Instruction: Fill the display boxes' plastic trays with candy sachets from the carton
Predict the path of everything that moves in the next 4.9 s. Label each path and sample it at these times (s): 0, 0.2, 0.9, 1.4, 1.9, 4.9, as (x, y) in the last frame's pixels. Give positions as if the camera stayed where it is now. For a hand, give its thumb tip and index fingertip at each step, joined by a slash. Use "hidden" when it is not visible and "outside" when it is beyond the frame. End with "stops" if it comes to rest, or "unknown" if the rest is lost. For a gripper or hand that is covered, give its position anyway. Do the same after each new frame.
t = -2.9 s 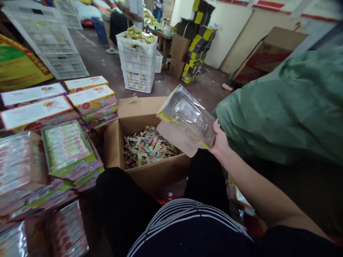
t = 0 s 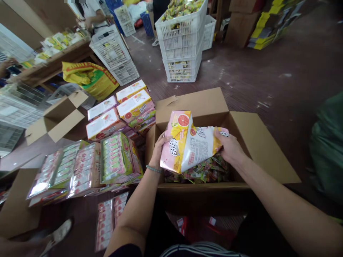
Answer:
pink and yellow grapefruit display box: (192, 144) (195, 144) (181, 132) (194, 126) (198, 132) hidden
red-pink wrapped candy display box: (121, 208) (121, 208) (121, 208) (121, 208) (121, 208) outside
right hand: (211, 131)/(212, 132) (218, 131)/(222, 131) (202, 145)/(210, 129) (213, 146)/(219, 124) (227, 130)/(225, 114) outside

